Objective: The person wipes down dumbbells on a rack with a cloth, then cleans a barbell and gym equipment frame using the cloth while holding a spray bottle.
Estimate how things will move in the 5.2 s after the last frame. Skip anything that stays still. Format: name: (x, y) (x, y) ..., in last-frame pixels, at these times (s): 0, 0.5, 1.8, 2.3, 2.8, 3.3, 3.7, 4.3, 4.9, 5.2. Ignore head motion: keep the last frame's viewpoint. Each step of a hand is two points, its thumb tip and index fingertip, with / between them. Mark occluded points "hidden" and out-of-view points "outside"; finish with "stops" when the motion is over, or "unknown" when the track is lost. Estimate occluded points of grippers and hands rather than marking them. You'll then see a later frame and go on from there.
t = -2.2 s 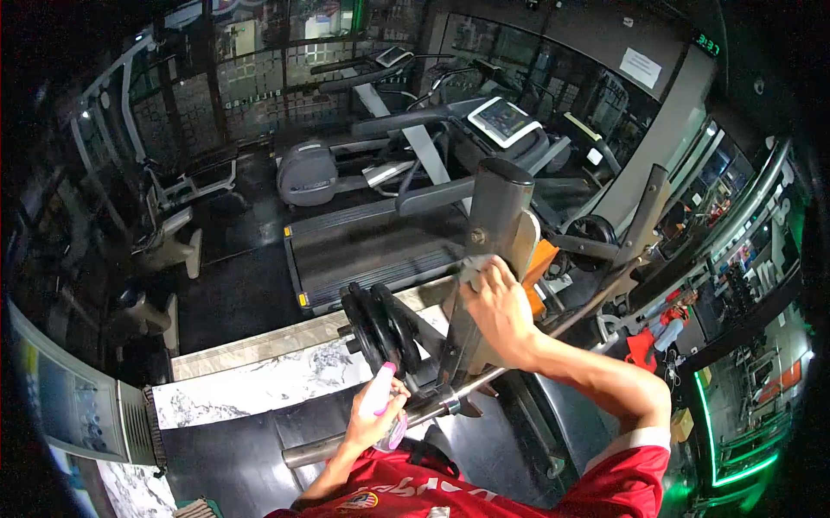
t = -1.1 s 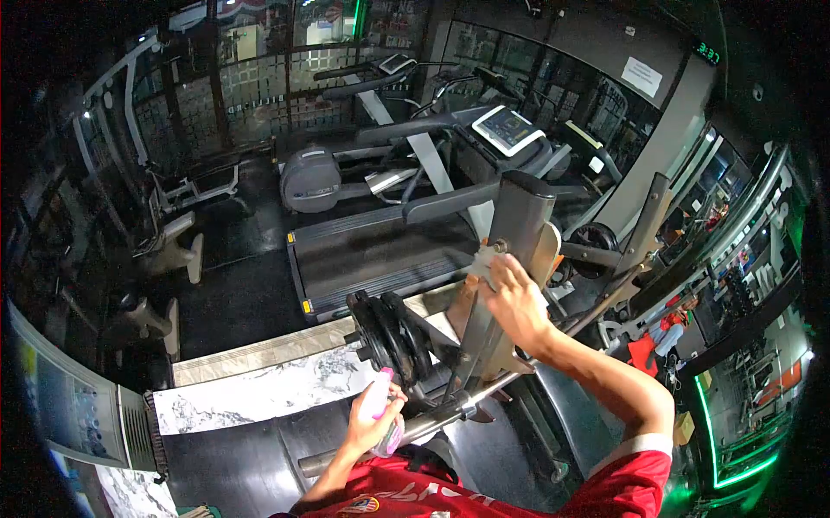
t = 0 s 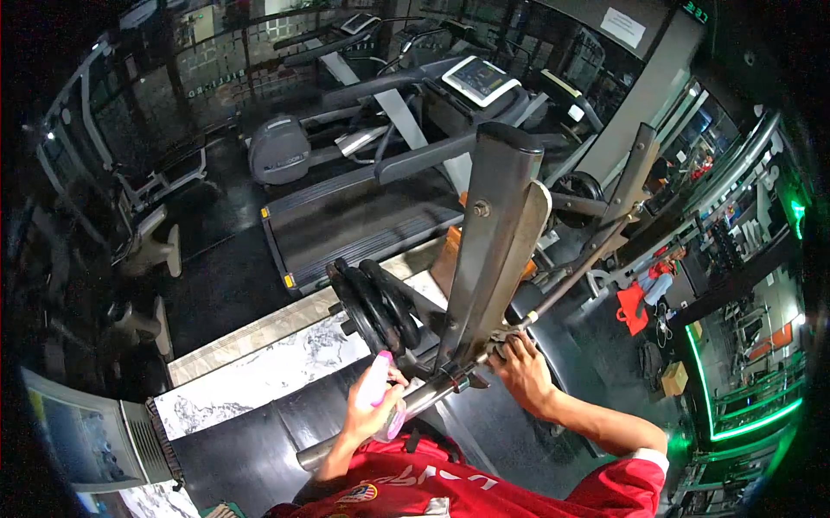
grey cleaning cloth: (499, 343) (522, 152) (456, 237) (471, 323) (441, 278) (443, 253) (462, 256) (471, 267) (497, 347) (504, 284)
pink spray bottle: (381, 391) (391, 387) (365, 387) (362, 388) (371, 388) (369, 384) (373, 387) stops
left hand: (401, 387)/(398, 374) (409, 386)/(408, 370) (384, 383)/(381, 372) (381, 384)/(378, 373) (392, 387)/(389, 374) (390, 382)/(385, 369) (393, 384)/(390, 371) (403, 388)/(399, 375) (395, 390)/(391, 376) (396, 390)/(393, 376)
right hand: (502, 369)/(494, 349) (537, 210)/(520, 176) (447, 272)/(452, 254) (469, 347)/(467, 337) (442, 313)/(443, 303) (444, 290)/(443, 275) (479, 300)/(471, 285) (488, 307)/(475, 287) (511, 366)/(507, 353) (525, 320)/(518, 289)

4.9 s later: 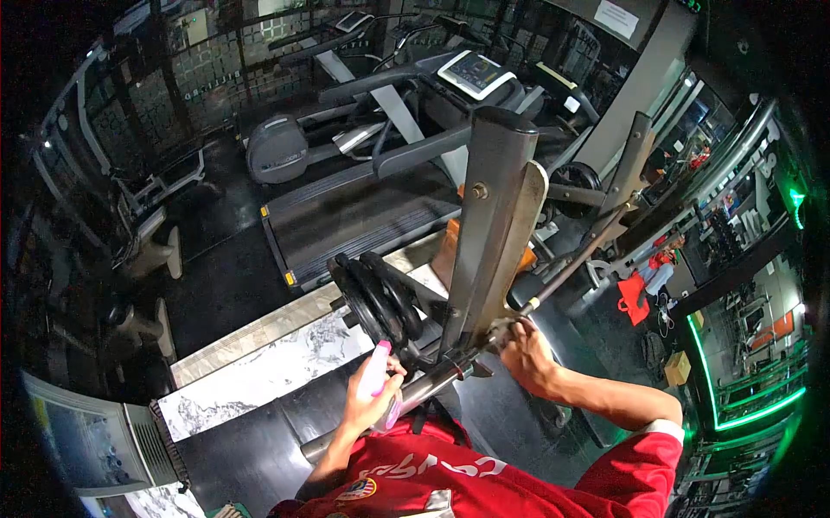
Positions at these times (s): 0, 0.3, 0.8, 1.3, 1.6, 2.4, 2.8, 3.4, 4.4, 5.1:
grey cleaning cloth: (501, 333) (506, 265) (473, 310) (478, 285) (473, 137) (455, 232) (449, 286) (460, 311) (461, 301) (465, 281)
pink spray bottle: (379, 381) (381, 380) (386, 385) (393, 392) (393, 385) (382, 394) (368, 389) (372, 380) (366, 371) (369, 378)
left hand: (400, 377)/(395, 363) (401, 377)/(397, 363) (406, 381)/(403, 368) (412, 386)/(409, 374) (413, 381)/(410, 369) (402, 388)/(397, 373) (384, 382)/(380, 368) (392, 372)/(387, 359) (383, 364)/(378, 351) (389, 371)/(383, 358)
right hand: (514, 352)/(510, 339) (527, 300)/(519, 269) (479, 341)/(477, 324) (517, 282)/(502, 260) (518, 153)/(500, 121) (437, 271)/(436, 252) (440, 315)/(439, 307) (466, 329)/(465, 322) (509, 307)/(493, 293) (468, 314)/(462, 299)

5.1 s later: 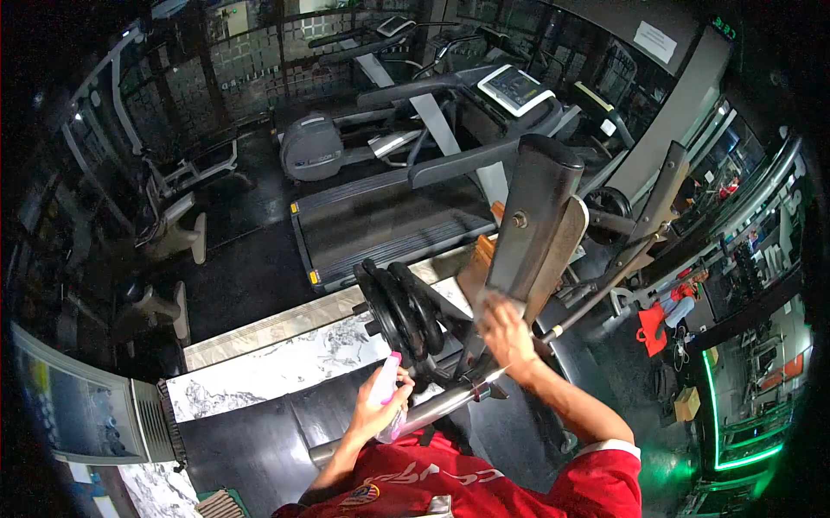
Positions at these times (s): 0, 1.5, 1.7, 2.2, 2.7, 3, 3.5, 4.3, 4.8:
grey cleaning cloth: (493, 303) hidden (494, 332) (556, 161) (530, 124) (556, 223) (529, 348) (588, 331) (593, 281)
pink spray bottle: (388, 391) (374, 390) (379, 390) (399, 388) (438, 392) (468, 381) (493, 384) (586, 426) (598, 375)
left hand: (409, 387)/(404, 373) (393, 384)/(389, 372) (398, 386)/(395, 373) (418, 395)/(418, 376) (460, 394)/(459, 382) (488, 377)/(483, 358) (503, 371)/(498, 363) (592, 411)/(586, 411) (601, 358)/(587, 360)
right hand: (493, 336)/(487, 321) (464, 361)/(467, 360) (472, 349)/(473, 339) (570, 176)/(570, 150) (545, 120)/(535, 115) (574, 259)/(572, 222) (544, 347)/(539, 342) (598, 316)/(582, 319) (600, 272)/(586, 274)

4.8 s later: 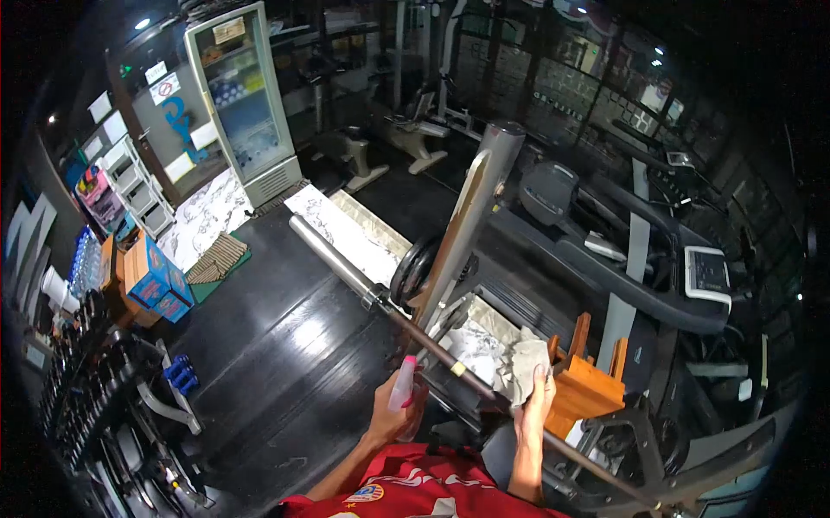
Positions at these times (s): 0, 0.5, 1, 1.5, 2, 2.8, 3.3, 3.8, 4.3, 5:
grey cleaning cloth: (527, 366) (550, 343) (529, 339) (536, 259) (447, 229) (496, 178) (486, 122) (452, 260) (504, 158) (469, 227)
pink spray bottle: (405, 392) (451, 364) (473, 328) (478, 276) (463, 397) (461, 395) (463, 385) (461, 389) (447, 397) (450, 396)
left hand: (426, 388)/(420, 371) (466, 352)/(459, 352) (489, 320)/(474, 292) (499, 263)/(493, 254) (478, 389)/(476, 382) (471, 387)/(467, 373) (474, 379)/(463, 354) (472, 379)/(468, 370) (458, 387)/(452, 375) (462, 385)/(458, 377)
right hand: (540, 367)/(531, 356) (566, 341)/(552, 335) (537, 368)/(542, 338) (551, 263)/(538, 256) (453, 253)/(443, 228) (501, 189)/(506, 172) (491, 118)/(483, 105) (456, 259)/(454, 252) (514, 174)/(511, 156) (468, 235)/(473, 214)

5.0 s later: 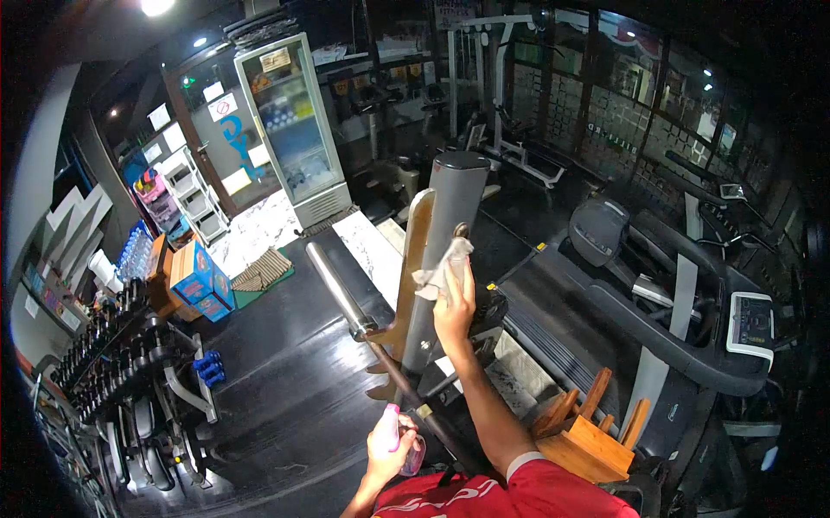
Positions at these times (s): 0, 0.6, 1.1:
grey cleaning cloth: (444, 269) (429, 258) (405, 329)
right hand: (443, 278)/(447, 256) (428, 284)/(418, 266) (410, 345)/(400, 330)

